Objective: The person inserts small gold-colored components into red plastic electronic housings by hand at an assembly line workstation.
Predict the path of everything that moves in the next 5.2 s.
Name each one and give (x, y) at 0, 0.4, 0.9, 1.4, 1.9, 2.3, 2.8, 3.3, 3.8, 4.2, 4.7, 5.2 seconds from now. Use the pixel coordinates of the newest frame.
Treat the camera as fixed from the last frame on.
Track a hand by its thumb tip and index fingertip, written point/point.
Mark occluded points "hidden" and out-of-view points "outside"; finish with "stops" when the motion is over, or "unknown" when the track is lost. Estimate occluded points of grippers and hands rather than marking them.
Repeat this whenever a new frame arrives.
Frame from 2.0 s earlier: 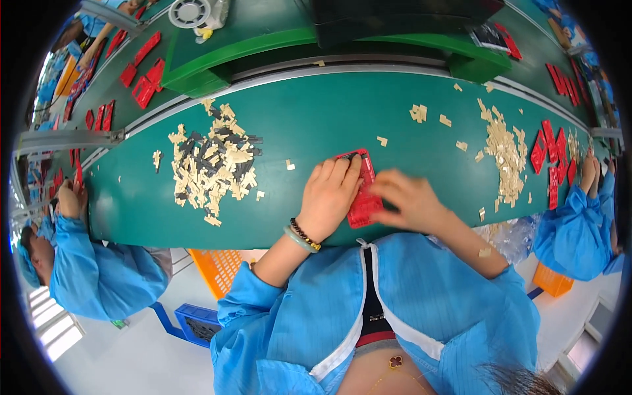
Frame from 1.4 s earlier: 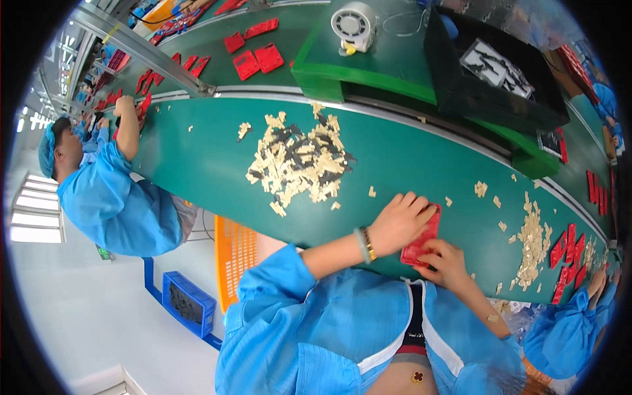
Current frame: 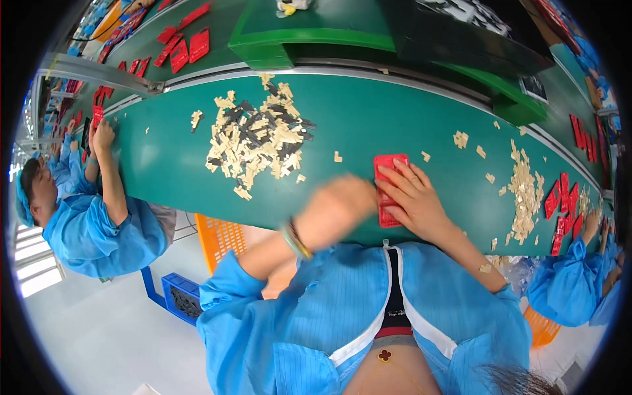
red plastic housing: (392, 190) (391, 193) (393, 194) (393, 194) (393, 194) (393, 194) (393, 194) (394, 198) (396, 187) (396, 201) (401, 195) (403, 202)
small black and gold component: hidden hidden (331, 125) (371, 151) (397, 174) (399, 154) (400, 133) (392, 164) (388, 156) (394, 164) hidden hidden
left hand: (359, 204)/(366, 191) (272, 116)/(272, 112) (306, 134)/(305, 127) (366, 161)/(365, 155) (389, 177)/(396, 168) (384, 174)/(391, 166) (370, 162)/(372, 143) (387, 204)/(386, 187) (386, 197)/(386, 179) (389, 204)/(389, 180) (393, 184)/(398, 161) (387, 189)/(395, 164)
right hand: (388, 209)/(379, 181) (384, 211)/(378, 183) (332, 122)/(333, 111) (375, 156)/(373, 148) (407, 178)/(414, 167) (420, 200)/(425, 191) (406, 150)/(412, 150) (398, 160)/(400, 163) (393, 154)/(394, 157) (395, 170)/(400, 166) (400, 197)/(406, 184) (393, 234)/(395, 223)

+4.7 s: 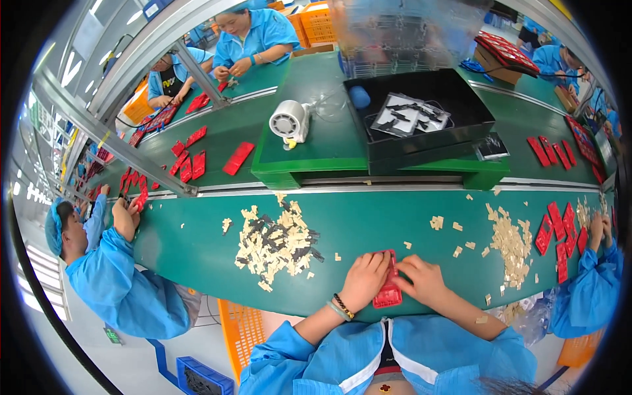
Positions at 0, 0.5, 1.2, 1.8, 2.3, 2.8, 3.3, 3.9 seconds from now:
red plastic housing: (386, 279) (387, 285) (202, 149) stops
red plastic housing: (238, 158) (238, 158) (238, 158) (355, 256) (388, 280) (382, 276) stops
small black and gold component: hidden hidden hidden hidden hidden (279, 223) (334, 236) (371, 248)
left hand: (387, 274)/(388, 255) (383, 278)/(387, 258) (228, 174)/(221, 158) (340, 286)/(341, 269) (286, 213)/(282, 207) (275, 222)/(274, 211) (328, 255)/(317, 199) (363, 252)/(362, 233)
right hand: (394, 283)/(397, 272) (391, 313)/(391, 305) (375, 187)/(379, 170) (366, 258)/(361, 229) (385, 279)/(382, 254) (370, 261)/(363, 240) (340, 262)/(335, 239) (375, 240)/(377, 237)

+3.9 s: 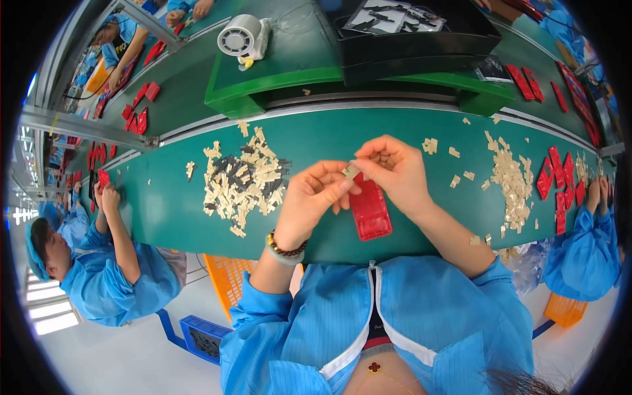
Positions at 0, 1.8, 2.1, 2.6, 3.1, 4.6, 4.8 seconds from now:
red plastic housing: (369, 205) (369, 205) (369, 205) (372, 204) (371, 207) (164, 123) (144, 106)
small black and gold component: (352, 171) (376, 181) (372, 179) (365, 176) (362, 178) hidden hidden
left hand: (342, 177)/(339, 153) (354, 192)/(362, 176) (331, 178)/(325, 156) (371, 216)/(368, 191) (369, 218)/(367, 192) (170, 143)/(167, 129) (181, 149)/(171, 144)
right hand: (356, 161)/(358, 158) (396, 191)/(398, 184) (372, 169)/(375, 162) (373, 174)/(375, 177) (370, 178)/(373, 179) (323, 211)/(310, 187) (393, 196)/(386, 179)

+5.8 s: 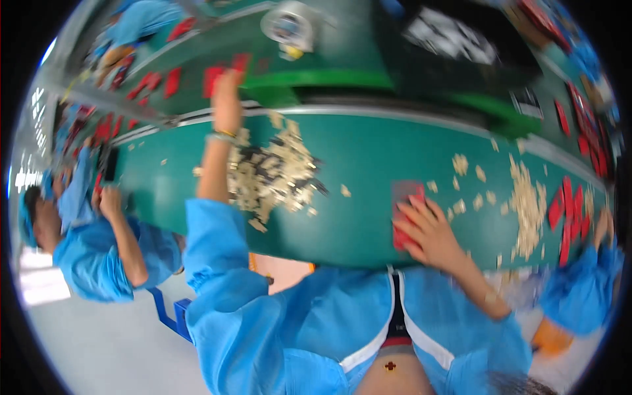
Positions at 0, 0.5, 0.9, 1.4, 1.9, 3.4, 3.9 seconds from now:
red plastic housing: (408, 214) (418, 200) (437, 190) stops
red plastic housing: (240, 67) (232, 91) (331, 203) (385, 224) (388, 226) stops
small black and gold component: hidden hidden hidden hidden (333, 179) (387, 198) (388, 199)
left hand: (231, 94)/(237, 72) (230, 112)/(232, 104) (347, 235)/(354, 227) (295, 176)/(292, 171) (331, 183)/(330, 180) (370, 197)/(375, 174) (388, 234)/(382, 208)
right hand: (407, 247)/(397, 221) (414, 238)/(408, 206) (392, 232)/(392, 192) (391, 239)/(387, 208) (339, 180)/(334, 172) (395, 210)/(399, 195) (393, 194)/(396, 199)

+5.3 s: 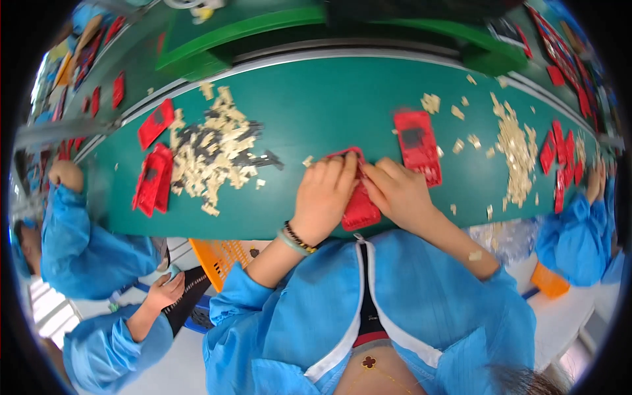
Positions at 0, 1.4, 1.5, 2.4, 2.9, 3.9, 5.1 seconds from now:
red plastic housing: (355, 190) (133, 105) (103, 83) hidden hidden hidden hidden
red plastic housing: (156, 123) (156, 123) (156, 123) (360, 189) (355, 189) stops
small black and gold component: hidden hidden hidden hidden (251, 135) (404, 168) (347, 165)
left hand: (353, 185)/(353, 154) (154, 132)/(150, 114) (119, 102)/(108, 82) (234, 137)/(229, 129) (244, 135)/(241, 133) (397, 170)/(399, 168) (322, 154)/(331, 132)
right hand: (367, 182)/(367, 168) (314, 216)/(294, 185) (357, 188)/(345, 162) (368, 212)/(350, 186) (259, 142)/(252, 125) (412, 174)/(409, 165) (360, 174)/(356, 160)

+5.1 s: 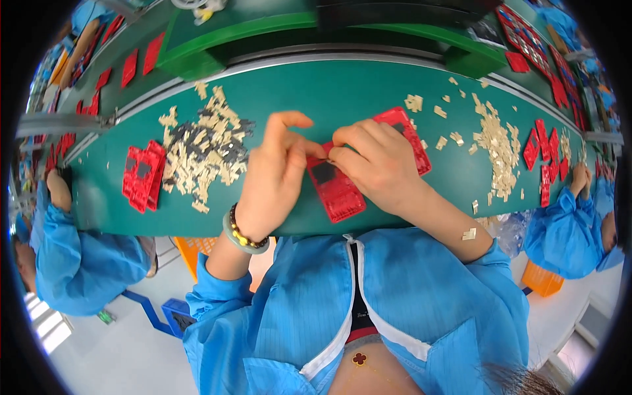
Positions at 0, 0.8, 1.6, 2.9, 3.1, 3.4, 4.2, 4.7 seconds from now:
red plastic housing: (405, 141) (405, 141) (405, 141) (405, 141) (405, 141) (405, 141) (377, 124) (384, 125)
red plastic housing: (335, 185) (339, 184) (327, 199) (344, 176) (324, 160) (113, 95) hidden hidden
red plastic housing: (146, 178) (146, 178) (146, 178) (146, 178) (146, 178) (146, 178) (299, 179) (313, 173)
left hand: (303, 150)/(310, 128) (331, 189)/(329, 169) (318, 192)/(318, 170) (337, 170)/(338, 142) (323, 197)/(326, 165) (121, 118)/(114, 101) (304, 221)/(305, 204) (249, 172)/(247, 161)
right hand: (339, 167)/(335, 153) (333, 150)/(336, 151) (314, 170)/(320, 165) (360, 215)/(354, 202) (342, 208)/(337, 193) (340, 169)/(321, 146) (379, 166)/(374, 139) (347, 193)/(335, 171)

